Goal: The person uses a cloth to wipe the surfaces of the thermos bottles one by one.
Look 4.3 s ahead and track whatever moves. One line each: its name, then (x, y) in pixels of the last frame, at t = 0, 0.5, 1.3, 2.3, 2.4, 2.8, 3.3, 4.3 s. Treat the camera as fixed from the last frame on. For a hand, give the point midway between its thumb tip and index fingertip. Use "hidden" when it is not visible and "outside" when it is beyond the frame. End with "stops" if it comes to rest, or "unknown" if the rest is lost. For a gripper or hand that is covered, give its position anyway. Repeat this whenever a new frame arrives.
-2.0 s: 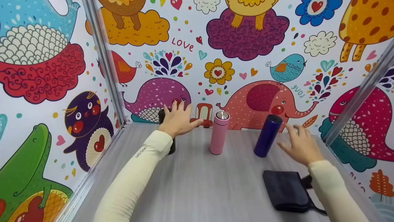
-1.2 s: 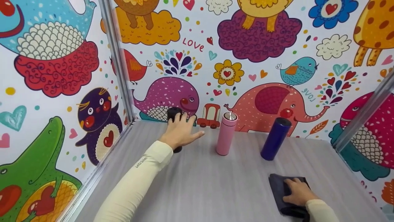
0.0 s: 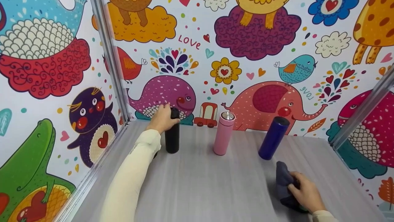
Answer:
black thermos bottle: (172, 131) (187, 138) (218, 168) (224, 174) (224, 174) (224, 173) (224, 171) (222, 169)
dark gray cloth: (287, 186) (285, 181) (263, 170) (237, 169) (237, 170) (234, 179) (230, 188) (235, 164)
left hand: (174, 115) (192, 123) (227, 153) (235, 161) (234, 161) (233, 161) (232, 159) (230, 155)
right hand: (288, 182) (286, 175) (267, 168) (239, 166) (238, 167) (235, 174) (229, 182) (234, 160)

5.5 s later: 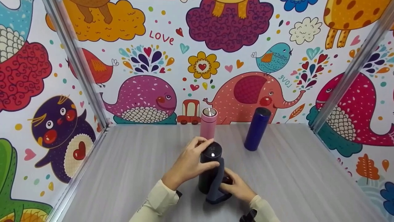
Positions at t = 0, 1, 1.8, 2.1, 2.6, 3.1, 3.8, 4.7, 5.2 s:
dark gray cloth: (218, 183) (220, 158) (217, 175) (216, 181) (219, 166) (221, 156) (219, 173) (225, 156) (221, 145)
left hand: (216, 154) (208, 151) (211, 152) (209, 153) (207, 153) (211, 153) stops
right hand: (215, 179) (219, 155) (217, 170) (215, 176) (219, 163) (220, 153) (218, 168) (225, 154) (220, 153)

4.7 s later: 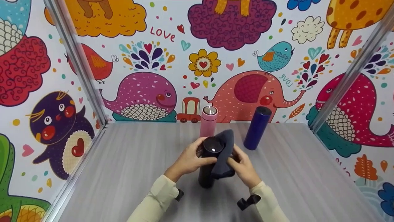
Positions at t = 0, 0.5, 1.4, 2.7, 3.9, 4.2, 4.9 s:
black thermos bottle: (209, 164) (209, 165) (209, 165) (206, 161) (196, 139) (194, 138) (195, 141)
dark gray cloth: (225, 155) (222, 144) (223, 145) (235, 150) (232, 162) (232, 164) (233, 152)
left hand: (215, 151) (213, 150) (214, 151) (205, 147) (167, 139) stops
right hand: (225, 152) (221, 152) (222, 144) (239, 143) (237, 154) (237, 158) (237, 147)

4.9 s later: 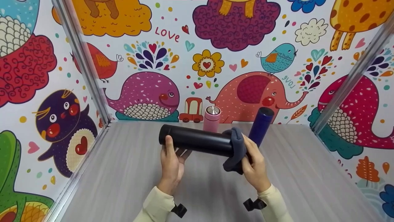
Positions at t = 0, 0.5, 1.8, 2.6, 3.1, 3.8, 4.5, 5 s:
black thermos bottle: (198, 141) (197, 139) (192, 137) (157, 104) (152, 117) (152, 123) stops
dark gray cloth: (236, 151) (234, 162) (231, 160) (244, 166) (243, 167) (244, 168) (247, 168) (248, 169)
left hand: (170, 137) (169, 136) (163, 135) (149, 92) (148, 103) (147, 110) (151, 128) (167, 147)
right hand: (241, 147) (238, 155) (235, 154) (250, 162) (248, 163) (249, 164) (252, 164) (253, 165)

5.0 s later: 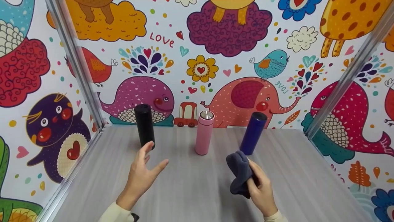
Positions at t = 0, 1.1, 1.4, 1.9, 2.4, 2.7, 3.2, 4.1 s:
pink thermos bottle: (204, 133) (205, 133) (206, 135) (207, 153) (207, 166) (208, 166) (207, 165) (207, 163)
dark gray cloth: (240, 173) (243, 175) (246, 173) (241, 171) (236, 166) (227, 157) (219, 167) (218, 169)
left hand: (160, 152) (207, 119) (209, 122) (210, 138) (212, 152) (212, 152) (212, 154) (208, 151)
right hand: (245, 169) (249, 171) (251, 170) (247, 167) (242, 160) (232, 153) (221, 162) (220, 162)

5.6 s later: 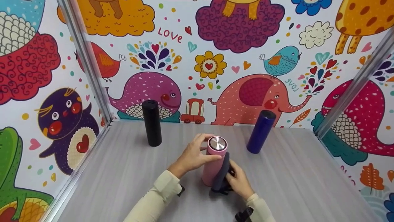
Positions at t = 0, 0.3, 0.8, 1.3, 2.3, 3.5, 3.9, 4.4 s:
dark gray cloth: (222, 175) (227, 162) (227, 154) (224, 170) (227, 157) (222, 176) (225, 167) (228, 155)
right hand: (223, 166) (227, 156) (228, 148) (223, 164) (227, 150) (221, 169) (225, 159) (232, 150)

